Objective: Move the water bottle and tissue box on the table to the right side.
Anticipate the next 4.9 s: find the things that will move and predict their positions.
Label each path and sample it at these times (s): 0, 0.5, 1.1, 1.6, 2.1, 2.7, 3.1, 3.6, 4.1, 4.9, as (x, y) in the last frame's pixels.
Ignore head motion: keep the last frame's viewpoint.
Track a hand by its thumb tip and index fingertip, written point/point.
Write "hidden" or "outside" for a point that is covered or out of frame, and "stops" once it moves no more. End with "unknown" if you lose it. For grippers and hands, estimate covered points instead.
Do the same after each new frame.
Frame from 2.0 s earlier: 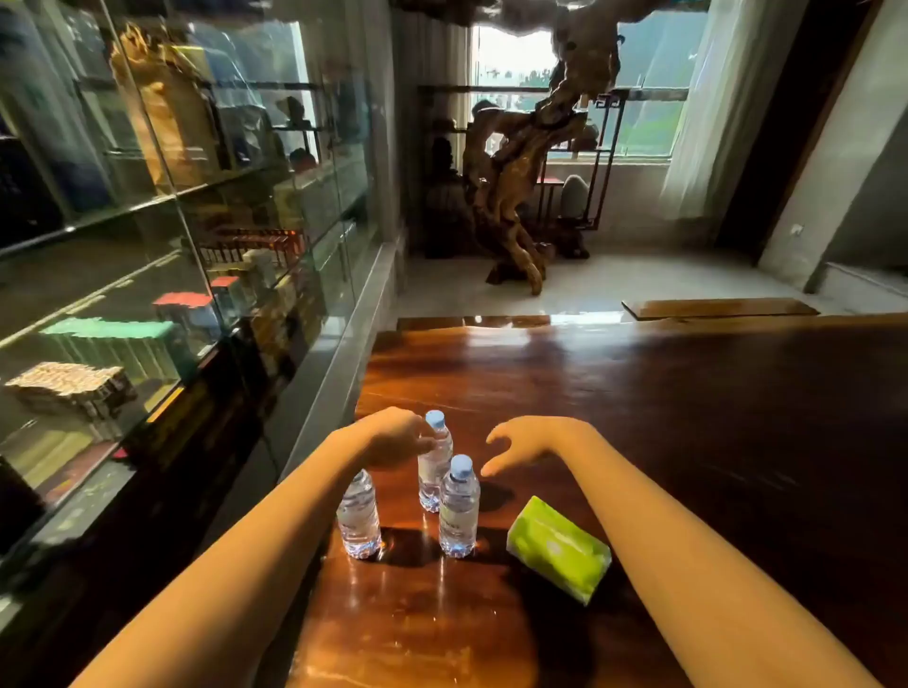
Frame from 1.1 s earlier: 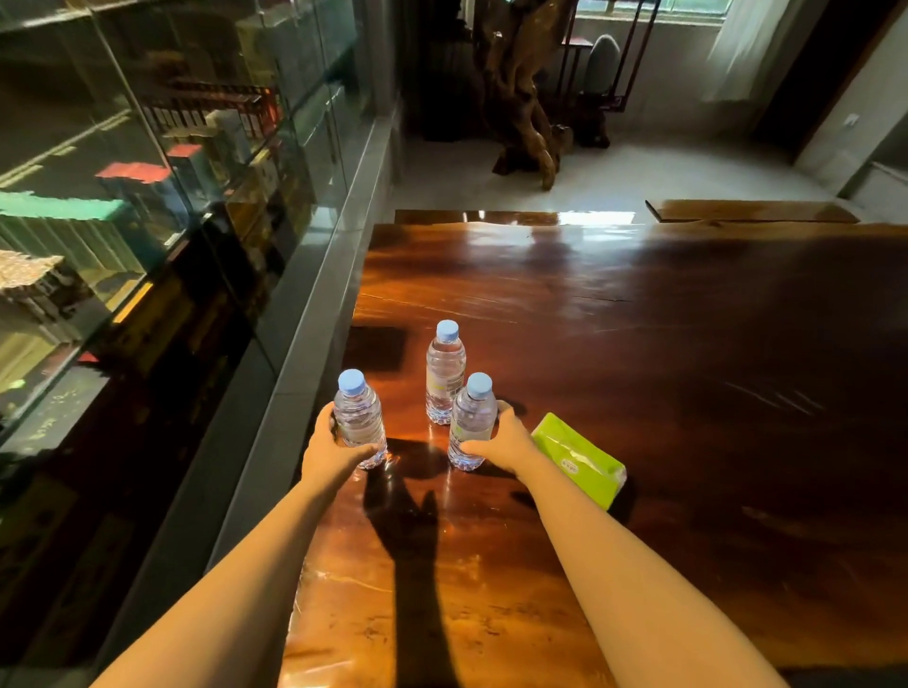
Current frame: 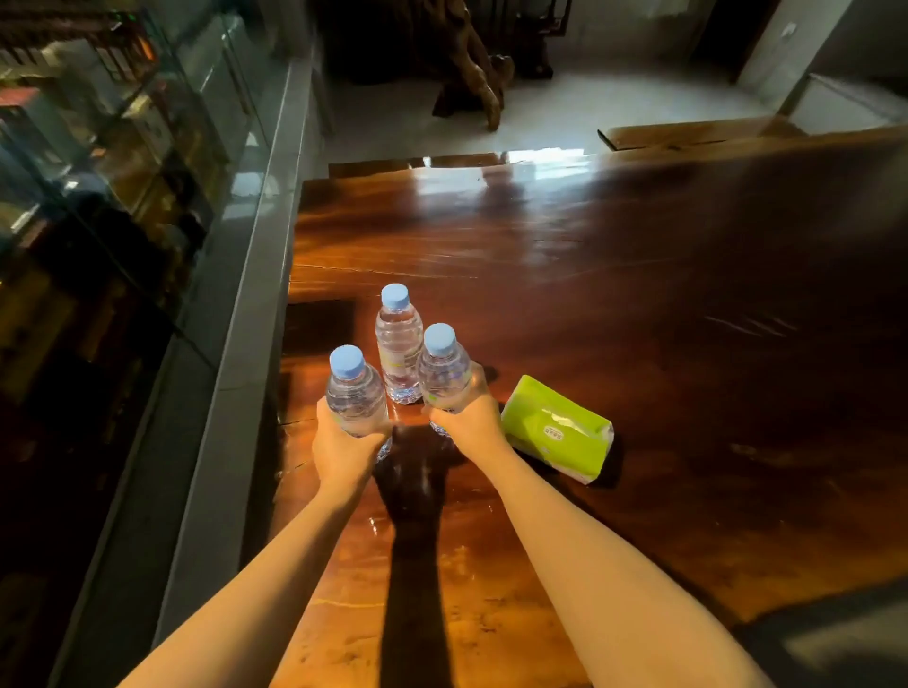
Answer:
clear water bottle with blue cap: (359, 400) (523, 326) (683, 310) (683, 325) (672, 317) stops
clear water bottle with blue cap: (445, 376) (581, 304) (734, 311) stops
clear water bottle with blue cap: (400, 343) (400, 343) (400, 343) (400, 343) (400, 343) (400, 343) (400, 343) (396, 338) (416, 345) (668, 383)
green tissue pack: (558, 428) (558, 428) (558, 428) (558, 428) (558, 428) (558, 428) (558, 428) (545, 419) (556, 408) (736, 409)
left hand: (394, 427)/(349, 395) (536, 361)/(495, 331) (690, 342)/(652, 312) (696, 354)/(660, 327) (696, 347)/(650, 318) (664, 412)/(651, 396) (494, 412)/(463, 387) (438, 371)/(385, 336) (451, 362)/(411, 335) (710, 410)/(674, 366)
right hand: (424, 411)/(450, 367) (572, 343)/(569, 334) (685, 346)/(707, 317) (689, 347)/(710, 321) (684, 346)/(707, 322) (658, 379)/(669, 377) (533, 434)/(555, 383) (523, 448)/(550, 377) (537, 425)/(560, 368) (715, 397)/(769, 375)

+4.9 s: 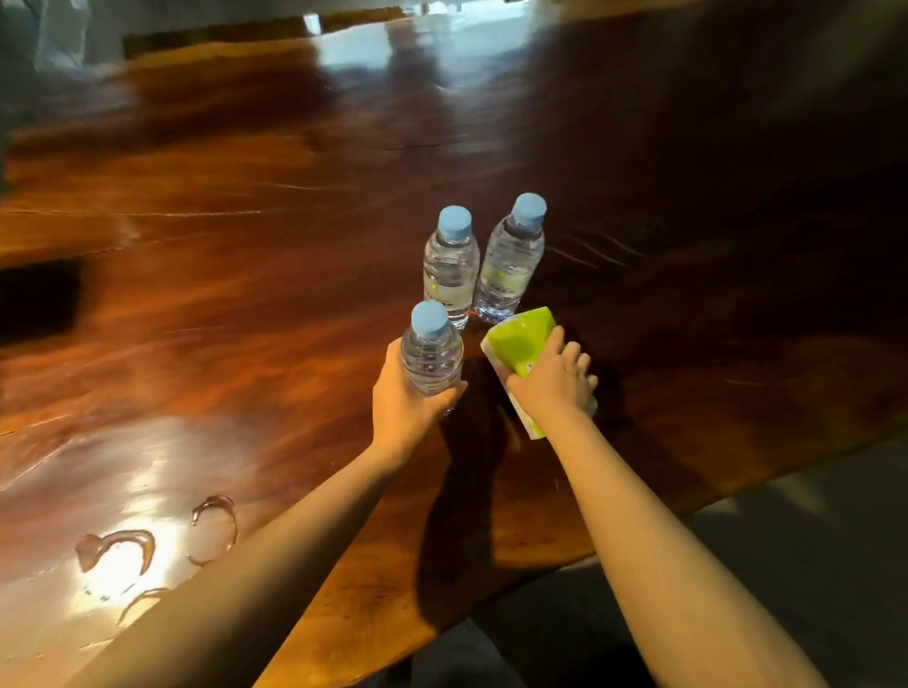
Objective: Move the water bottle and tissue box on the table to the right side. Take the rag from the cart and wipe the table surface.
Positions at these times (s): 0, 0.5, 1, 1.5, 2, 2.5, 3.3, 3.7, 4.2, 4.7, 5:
clear water bottle with blue cap: (431, 355) (486, 352) (473, 353) (471, 361) stops
green tissue pack: (532, 366) (548, 357) (547, 355) (541, 380) stops
left hand: (467, 387)/(425, 339) (511, 380)/(479, 323) (491, 394)/(451, 335) (305, 500)/(285, 456) outside outside unknown
right hand: (497, 360)/(565, 326) (506, 359)/(573, 317) (509, 375)/(572, 320) (424, 468)/(451, 449) outside outside unknown

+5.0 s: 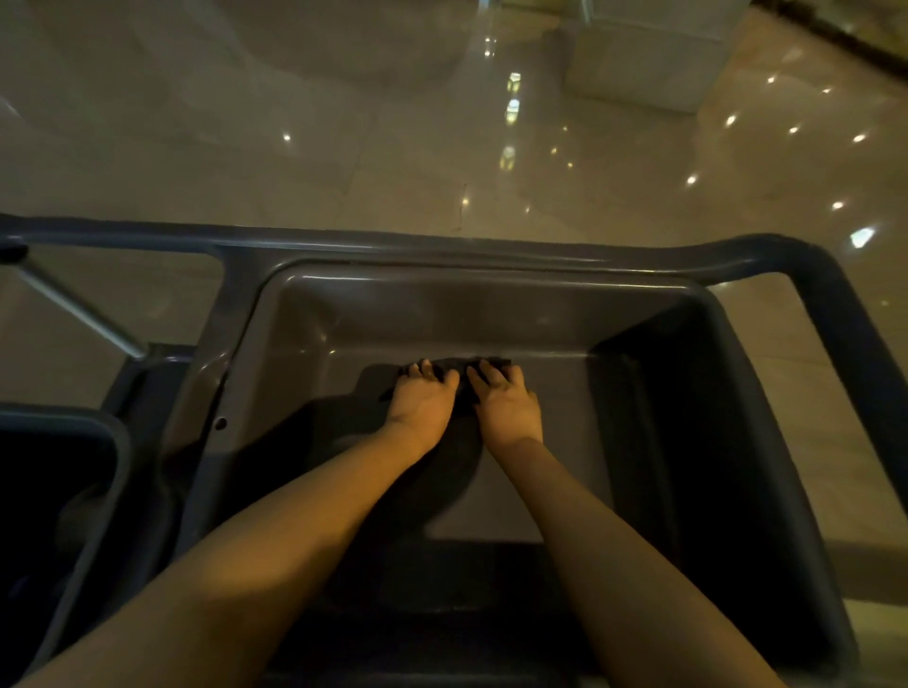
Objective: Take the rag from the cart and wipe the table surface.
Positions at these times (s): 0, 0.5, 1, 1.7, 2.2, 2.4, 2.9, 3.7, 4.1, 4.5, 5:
dark gray rag: (461, 387) (470, 414) (623, 457) outside hidden hidden hidden hidden outside outside outside
left hand: (436, 395)/(442, 370) (450, 416)/(456, 394) (614, 425)/(604, 424) unknown
right hand: (480, 396)/(473, 361) (503, 441)/(491, 394) (654, 457)/(661, 445) unknown

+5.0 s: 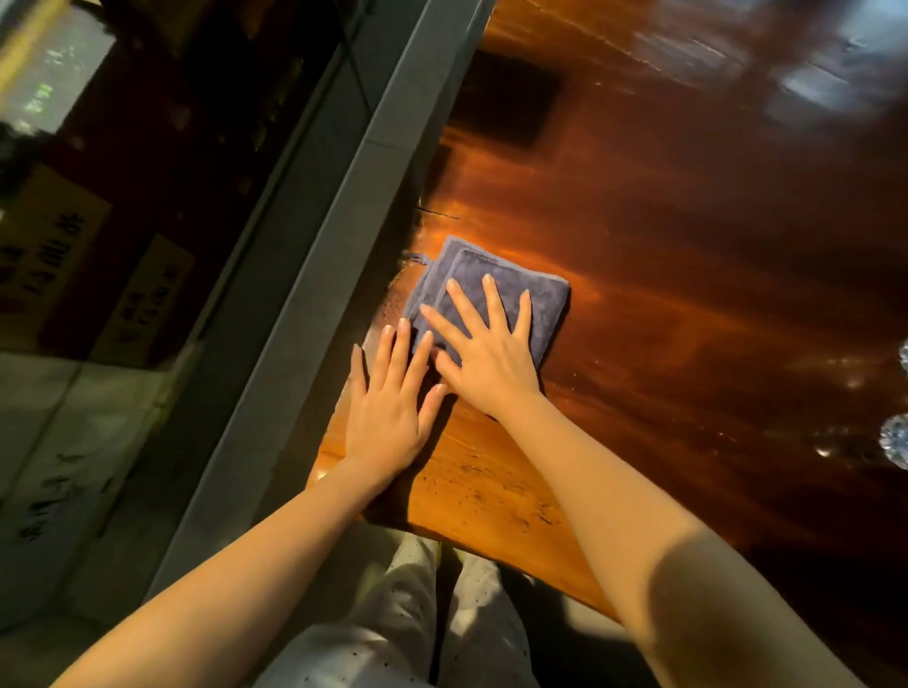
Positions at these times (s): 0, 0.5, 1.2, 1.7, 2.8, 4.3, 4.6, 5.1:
dark gray rag: (485, 309) (492, 221) (623, 232) (728, 277) (589, 308) (588, 389) (681, 403) (720, 471)
left hand: (442, 384)/(424, 332) (457, 368)/(427, 323) (471, 363)/(423, 329) (494, 377)/(442, 345) (472, 388)/(444, 342) (501, 451)/(436, 423) (508, 450)/(440, 423) (508, 459)/(445, 426)
right hand: (434, 349)/(431, 302) (438, 246)/(440, 205) (562, 244)/(573, 207) (662, 277)/(677, 241) (524, 288)/(559, 257) (536, 425)/(525, 377) (620, 435)/(614, 385) (642, 454)/(673, 413)

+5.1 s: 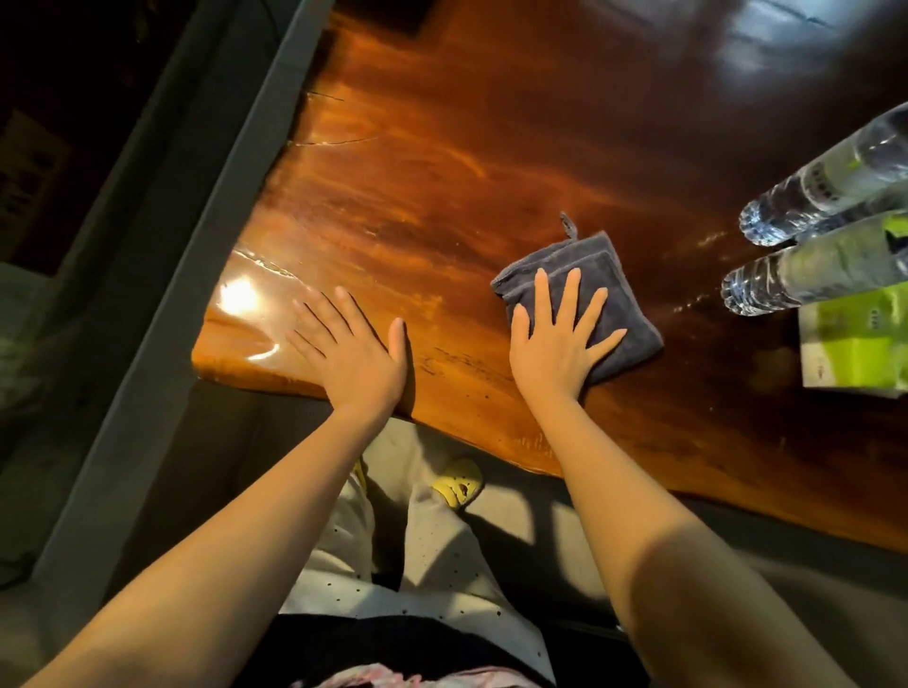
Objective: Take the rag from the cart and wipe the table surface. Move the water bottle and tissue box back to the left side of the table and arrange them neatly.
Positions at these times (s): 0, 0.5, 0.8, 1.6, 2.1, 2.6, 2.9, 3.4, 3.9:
clear water bottle with blue cap: (830, 182) (830, 182) (830, 182) (830, 182) (830, 182) (830, 182) (830, 182) (847, 149) (726, 134)
clear water bottle with blue cap: (820, 267) (820, 267) (820, 267) (820, 267) (820, 267) (820, 267) (798, 260) (787, 261) (771, 242)
dark gray rag: (577, 309) (444, 319) (365, 306) (355, 300) (359, 274) stops
left hand: (394, 320)/(334, 294) (326, 310)/(294, 273) (277, 307)/(260, 266) (286, 288)/(273, 246) (507, 280)/(489, 226) (849, 222)/outside (891, 206)/outside (889, 193)/(900, 117) (770, 162)/(764, 80)
right hand: (518, 310)/(546, 271) (376, 316)/(411, 278) (291, 307)/(326, 267) (289, 306)/(310, 257) (554, 306)/(579, 268) (882, 267)/outside (815, 262)/outside (809, 257)/(902, 221) (777, 225)/(856, 214)

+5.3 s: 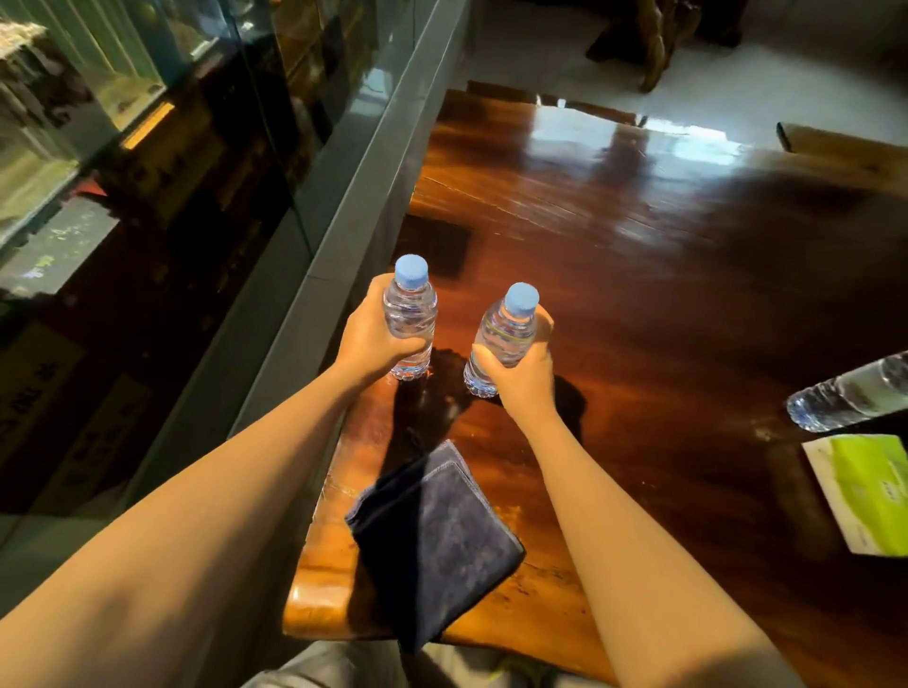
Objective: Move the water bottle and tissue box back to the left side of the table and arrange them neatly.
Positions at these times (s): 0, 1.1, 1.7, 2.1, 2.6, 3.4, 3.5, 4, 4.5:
clear water bottle with blue cap: (851, 394) (851, 394) (851, 394) (862, 374) (853, 375) (667, 343) (642, 343) (573, 347) (577, 344)
clear water bottle with blue cap: (504, 339) (450, 347) stops
green tissue pack: (861, 492) (861, 492) (861, 492) (853, 482) (852, 483) (731, 411) (707, 408) (661, 394) (655, 396)
left hand: (430, 337)/(410, 285) (606, 450)/(573, 415) (880, 448)/(860, 366) outside/(888, 358) outside/(880, 362) (719, 374)/(689, 323) (693, 370)/(662, 323) (621, 368)/(584, 326) (624, 369)/(592, 324)
right hand: (475, 349)/(518, 314) (669, 439)/(676, 407) (855, 495)/outside (835, 496)/(898, 456) (835, 495)/(894, 455) (724, 439)/(752, 368) (703, 437)/(724, 362) (666, 423)/(657, 354) (662, 426)/(651, 356)

